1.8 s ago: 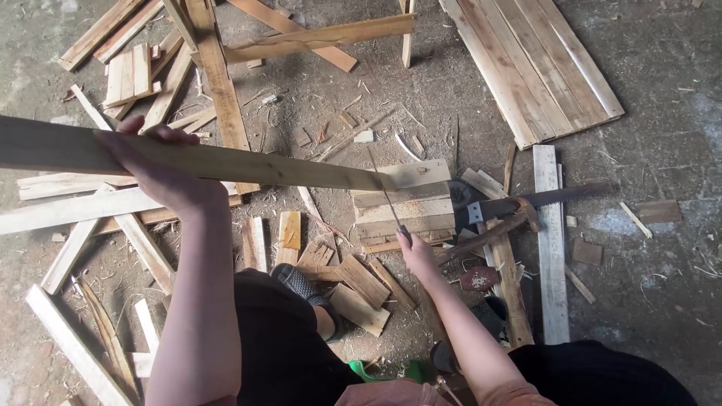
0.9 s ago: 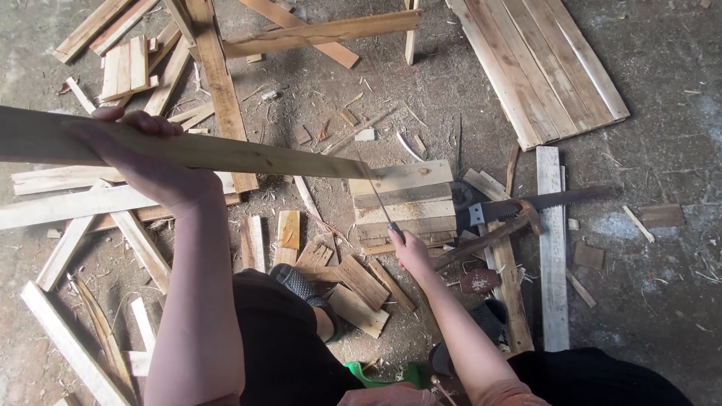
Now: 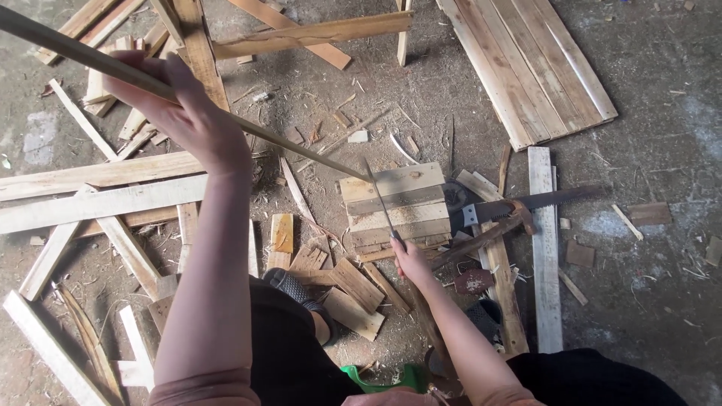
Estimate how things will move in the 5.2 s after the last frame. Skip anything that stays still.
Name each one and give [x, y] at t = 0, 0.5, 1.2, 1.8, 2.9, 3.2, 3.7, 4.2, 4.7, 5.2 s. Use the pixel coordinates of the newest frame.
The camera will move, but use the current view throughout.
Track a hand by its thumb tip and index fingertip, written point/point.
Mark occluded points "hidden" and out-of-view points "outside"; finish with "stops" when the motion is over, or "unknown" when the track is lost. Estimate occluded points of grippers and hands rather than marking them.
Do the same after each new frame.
long wooden plank: [231, 120] [219, 118] [207, 111] [217, 140] [195, 116] [186, 111] [199, 120] [212, 125] [215, 110] [212, 110]
long-handled curved billhook knife: [393, 230] [386, 229] [390, 226] [391, 226] [388, 220] [397, 226] [396, 224] [409, 237] [391, 223] [394, 217]
left hand: [170, 62]/[144, 51] [143, 60]/[112, 46] [142, 63]/[103, 42] [83, 94]/[44, 105] [111, 71]/[130, 65] [113, 73]/[116, 65] [94, 90]/[131, 81] [180, 70]/[62, 85] [159, 69]/[175, 48] [150, 68]/[168, 56]
right hand: [392, 242]/[392, 255] [387, 241]/[391, 249] [389, 237]/[395, 249] [390, 237]/[397, 244] [387, 229]/[389, 242] [396, 236]/[399, 252] [396, 234]/[400, 248] [409, 251]/[408, 258] [392, 235]/[390, 244] [393, 229]/[394, 241]

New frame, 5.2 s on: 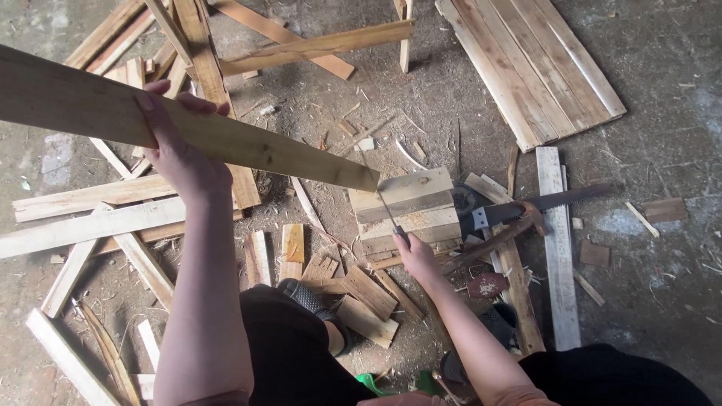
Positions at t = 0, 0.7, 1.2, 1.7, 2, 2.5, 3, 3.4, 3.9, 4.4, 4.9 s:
long wooden plank: [209, 135] [212, 136] [221, 129] [232, 147] [230, 149] [229, 149] [229, 150] [227, 149] [215, 85] [182, 154] [223, 156]
long-handled curved billhook knife: [396, 226] [401, 224] [407, 230] [389, 238] [394, 236] [391, 229] [398, 224] [397, 225] [444, 210] [396, 226] [432, 227]
left hand: [147, 100]/[164, 87] [153, 99]/[168, 86] [140, 127]/[188, 73] [141, 131]/[188, 132] [126, 143]/[184, 135] [139, 133]/[186, 135] [134, 133]/[193, 136] [136, 138]/[196, 137] [244, 94]/[243, 130] [36, 228]/[13, 208] [148, 143]/[166, 132]
right hand: [395, 237]/[397, 249] [399, 232]/[403, 247] [404, 240]/[406, 254] [392, 254]/[395, 259] [395, 248]/[395, 255] [389, 236]/[393, 253] [397, 233]/[401, 248] [395, 235]/[400, 251] [443, 219]/[447, 227] [407, 244]/[407, 222] [426, 246]/[430, 241]

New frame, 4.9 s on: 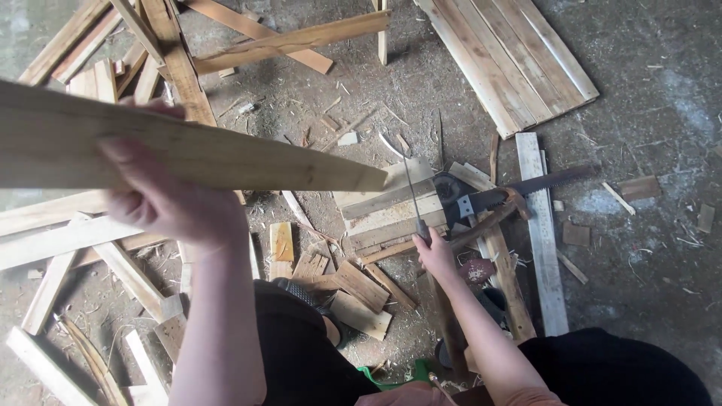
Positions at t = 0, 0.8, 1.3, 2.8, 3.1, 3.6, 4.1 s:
long wooden plank: [197, 155] [193, 153] [191, 155] [180, 161] [185, 159] [174, 159] [168, 158]
long-handled curved billhook knife: [420, 221] [395, 217] [410, 219] [397, 220] [370, 227] stops
left hand: [116, 143]/[136, 132] [91, 123]/[121, 108] [93, 130]/[129, 113] [59, 130]/[92, 116] [55, 134]/[105, 126] [68, 136]/[117, 131] [74, 138]/[122, 134]
right hand: [415, 240]/[419, 235] [396, 233]/[400, 237] [409, 232]/[415, 238] [397, 229]/[403, 237] [376, 242]/[380, 236] stops

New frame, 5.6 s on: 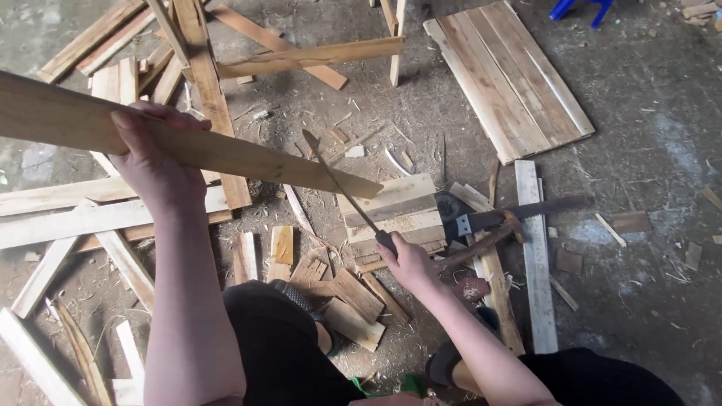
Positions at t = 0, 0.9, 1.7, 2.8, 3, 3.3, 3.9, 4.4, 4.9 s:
long wooden plank: [203, 150] [203, 163] [199, 168] [202, 165] [200, 168] [204, 160] [243, 69] [232, 67] [253, 66]
long-handled curved billhook knife: [378, 232] [347, 257] [364, 246] [366, 253] [373, 249] [379, 249] [387, 237] [389, 239] [394, 243]
left hand: [121, 117]/[156, 121] [89, 169]/[117, 109] [96, 137]/[125, 150] [102, 134]/[132, 142] [92, 135]/[127, 149] [103, 122]/[135, 141] [265, 43]/[252, 38] [246, 42]/[240, 48] [283, 42]/[243, 13]
right hand: [381, 246]/[389, 243] [346, 274]/[353, 268] [363, 256]/[369, 262] [366, 263]/[370, 263] [374, 260]/[377, 267] [377, 259]/[377, 268] [383, 250]/[385, 257] [387, 250]/[386, 256] [391, 255]/[390, 261]

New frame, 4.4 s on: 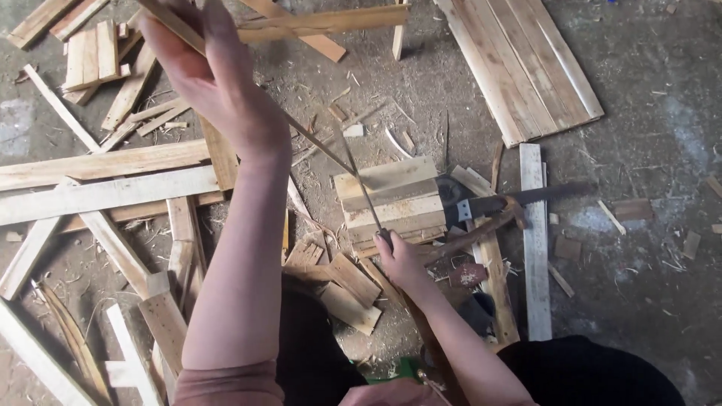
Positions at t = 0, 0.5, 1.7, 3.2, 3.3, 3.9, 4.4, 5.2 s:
long wooden plank: [201, 45] [227, 44] [244, 110] [224, 111] [208, 103] [205, 118] [269, 66] [205, 125]
long-handled curved billhook knife: [380, 229] [385, 235] [387, 236] [368, 228] [372, 216] [360, 230] [410, 224] [392, 258]
left hand: [216, 14]/[211, 21] [263, 15]/outside [195, 37]/[183, 42] [178, 54]/[171, 30] [144, 57]/[155, 8] [119, 80]/[118, 34] [262, 58]/[257, 30] [88, 19]/outside
right hand: [378, 241]/[377, 247] [382, 247]/[382, 253] [393, 232]/[392, 254] [375, 219]/[369, 244] [368, 224]/[367, 233] [362, 244]/[364, 237] [401, 243]/[401, 239] [392, 273]/[388, 261]

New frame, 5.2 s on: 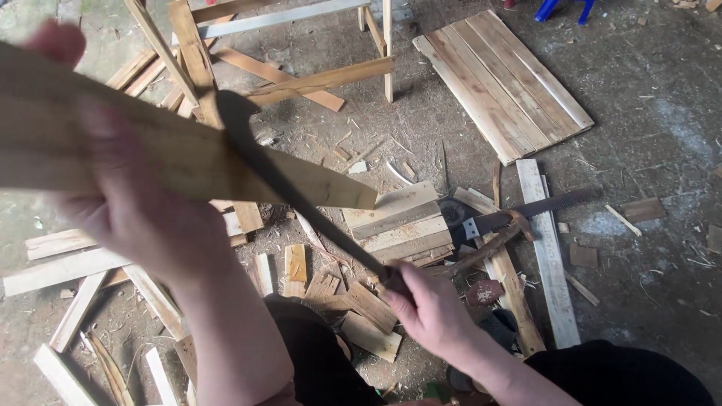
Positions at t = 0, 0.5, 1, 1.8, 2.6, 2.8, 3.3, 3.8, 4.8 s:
long wooden plank: [192, 158] [173, 169] [179, 176] [179, 184] [187, 189] [183, 187] [192, 191] [193, 192] [201, 189]
long-handled curved billhook knife: [381, 272] [377, 292] [381, 285] [399, 260] [393, 258] [385, 257] [362, 263] [362, 262] [386, 251]
left hand: [112, 96]/[45, 51] [49, 128]/outside [56, 147]/[3, 113] outside/[21, 106] outside/[40, 158] outside/[57, 137] outside/[21, 150] outside [3, 158]/outside
right hand: [382, 286]/[379, 276] [378, 310]/[373, 286] [382, 300]/[379, 288] [397, 271]/[401, 279] [391, 270]/[392, 272] [383, 271]/[384, 272] [362, 275]/[362, 265] [361, 272]/[365, 279] [384, 259]/[389, 268]

